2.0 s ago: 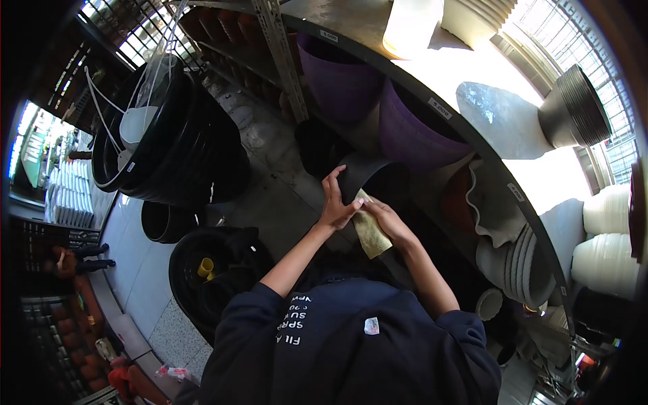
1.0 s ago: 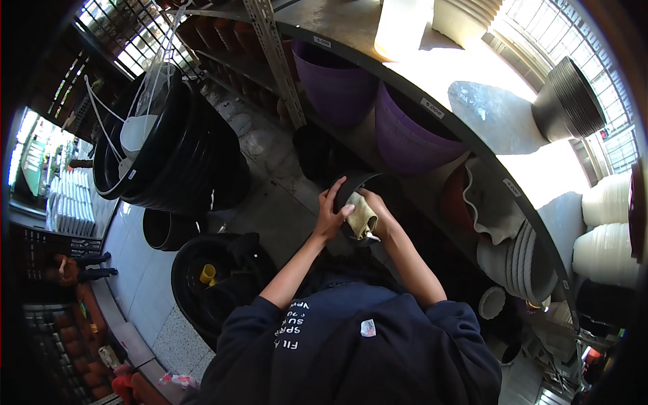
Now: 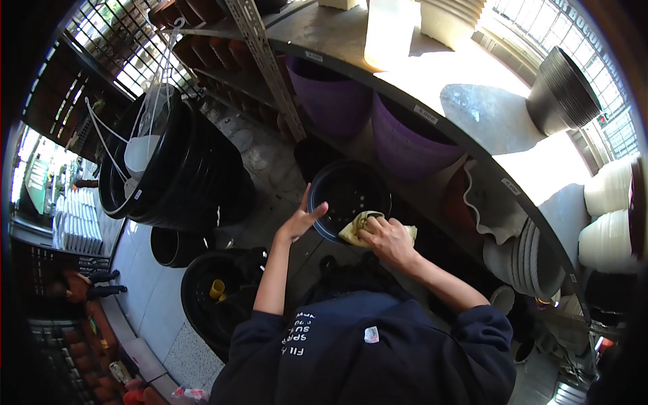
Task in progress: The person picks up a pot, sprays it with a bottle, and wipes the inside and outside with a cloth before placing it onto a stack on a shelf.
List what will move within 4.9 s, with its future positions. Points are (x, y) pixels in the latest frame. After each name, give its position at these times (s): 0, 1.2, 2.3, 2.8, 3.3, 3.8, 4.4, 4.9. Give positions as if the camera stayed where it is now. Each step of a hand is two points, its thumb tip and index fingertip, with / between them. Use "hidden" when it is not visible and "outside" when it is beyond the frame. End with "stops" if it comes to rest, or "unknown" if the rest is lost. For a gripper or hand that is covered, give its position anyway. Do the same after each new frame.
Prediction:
black plastic pot: (350, 199) (358, 193) (365, 206) (357, 210) (372, 234) (370, 227) (351, 220) (331, 129)
yellow cloth: (367, 229) (387, 208) (357, 239) (378, 207) (372, 234) (384, 219) (388, 192) (383, 261)
left hand: (324, 207)/(308, 185) (330, 199)/(322, 180) (339, 210)/(333, 192) (338, 217)/(330, 186) (340, 232)/(353, 199) (344, 230)/(348, 197) (326, 205)/(330, 186) (291, 146)/(286, 136)
right hand: (370, 239)/(366, 236) (375, 212)/(378, 206) (346, 215)/(345, 218) (373, 193)/(377, 183) (360, 223)/(355, 228) (387, 194)/(372, 198) (397, 214)/(388, 194) (374, 256)/(377, 251)

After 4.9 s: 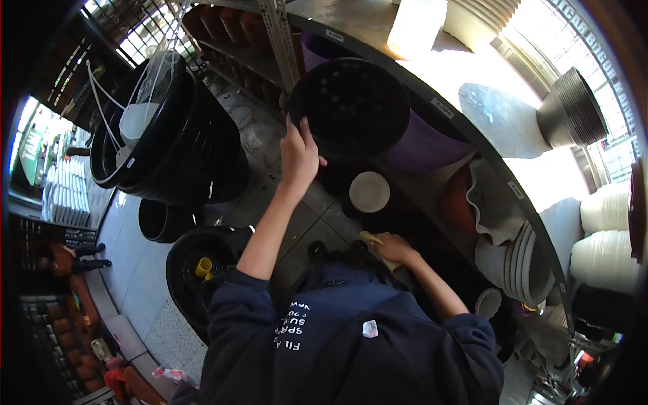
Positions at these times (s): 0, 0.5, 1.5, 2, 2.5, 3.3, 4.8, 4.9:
black plastic pot: (349, 108) (394, 183) (378, 199) (377, 175) (369, 197) (372, 188) (357, 182) (344, 176)
yellow cloth: (381, 250) (379, 184) (385, 200) (410, 228) (418, 201) (390, 173) (365, 198) (373, 215)
left hand: (307, 121)/(300, 110) (356, 168)/(357, 156) (361, 206)/(360, 176) (307, 166)/(318, 166) (326, 148)/(350, 170) (362, 179)/(358, 194) (327, 165)/(338, 170) (318, 155)/(335, 160)
right hand: (372, 244)/(375, 240) (374, 178)/(382, 161) (377, 175)/(375, 190) (405, 209)/(400, 200) (411, 203)/(413, 193) (385, 171)/(384, 164) (358, 217)/(363, 197) (368, 222)/(371, 208)

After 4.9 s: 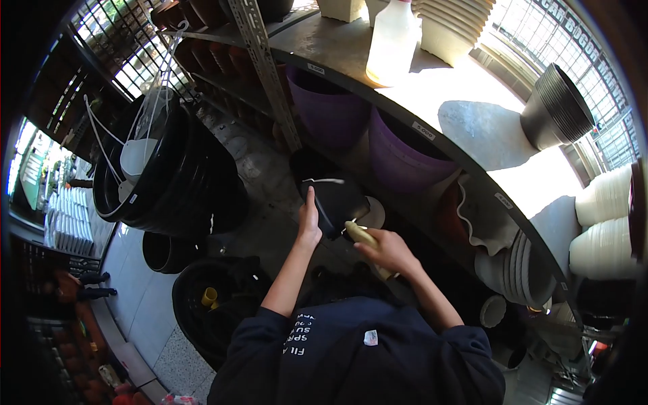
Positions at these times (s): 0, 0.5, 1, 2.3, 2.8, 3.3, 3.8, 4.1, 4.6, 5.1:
black plastic pot: (335, 206) (340, 195) (321, 190) (360, 191) (366, 203) (364, 224) (360, 209) (340, 206) (320, 198) (330, 190)
yellow cloth: (364, 241) (341, 191) (387, 200) (413, 192) (407, 179) (381, 215) (376, 191) (406, 181) (354, 206) (355, 185)
left hand: (309, 187)/(326, 190) (318, 186)/(335, 191) (295, 181)/(309, 194) (312, 196)/(338, 188) (330, 208)/(330, 217) (354, 224)/(341, 233) (334, 199)/(334, 223) (294, 189)/(311, 195) (281, 185)/(290, 186) (349, 213)/(329, 221)
right hand: (360, 248)/(363, 234) (343, 212)/(336, 192) (385, 211)/(390, 195) (402, 201)/(418, 192) (413, 181)/(400, 172) (378, 205)/(379, 195) (375, 201)/(379, 184) (408, 174)/(407, 161) (359, 228)/(349, 210) (359, 204)/(353, 182)

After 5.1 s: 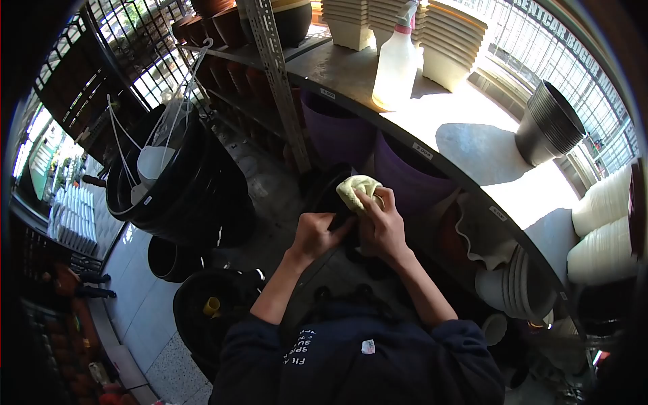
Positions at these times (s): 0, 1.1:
black plastic pot: (336, 199) (370, 195)
yellow cloth: (358, 192) (446, 124)
left hand: (353, 221)/(335, 228) (365, 245)/(358, 231)
right hand: (362, 212)/(357, 191) (395, 246)/(407, 206)

